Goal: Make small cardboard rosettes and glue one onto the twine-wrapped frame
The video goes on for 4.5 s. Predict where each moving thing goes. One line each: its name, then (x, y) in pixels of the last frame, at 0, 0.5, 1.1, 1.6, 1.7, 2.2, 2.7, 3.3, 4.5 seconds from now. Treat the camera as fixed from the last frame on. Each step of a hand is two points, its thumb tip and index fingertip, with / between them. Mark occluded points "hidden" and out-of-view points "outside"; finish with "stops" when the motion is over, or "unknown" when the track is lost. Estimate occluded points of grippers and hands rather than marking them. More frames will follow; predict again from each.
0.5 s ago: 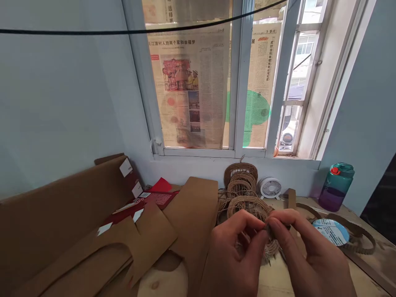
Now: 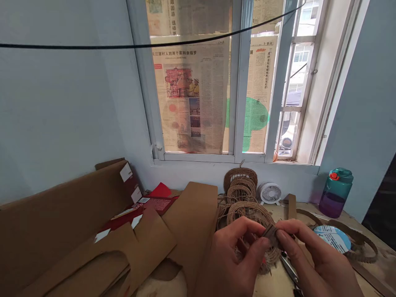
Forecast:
small brown cardboard strip: (272, 234) (269, 234) (268, 224) (266, 219) (262, 222) (242, 281) (225, 275) (241, 288) outside
left hand: (264, 239)/(269, 243) (261, 234)/(267, 244) (256, 228)/(266, 238) (259, 226)/(268, 235) (255, 222)/(265, 230) (238, 295)/outside (222, 278)/(225, 280) outside/(243, 294) outside

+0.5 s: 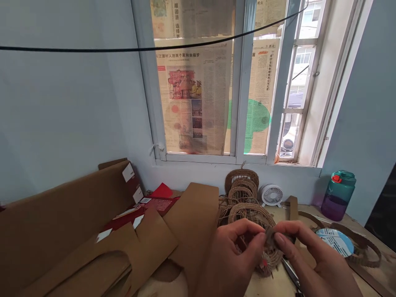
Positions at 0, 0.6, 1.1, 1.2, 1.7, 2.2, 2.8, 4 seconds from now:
small brown cardboard strip: (271, 236) (270, 226) (268, 221) (265, 223) (244, 283) (226, 277) (242, 290) outside
left hand: (264, 235)/(269, 246) (259, 230)/(269, 240) (261, 227)/(270, 237) (257, 224)/(267, 232) (240, 296)/outside (223, 280)/(227, 281) outside/(245, 296) outside
right hand: (277, 236)/(275, 239) (272, 235)/(269, 235) (273, 230)/(269, 234) (270, 225)/(266, 234) (248, 288)/outside (229, 274)/(227, 275) outside outside

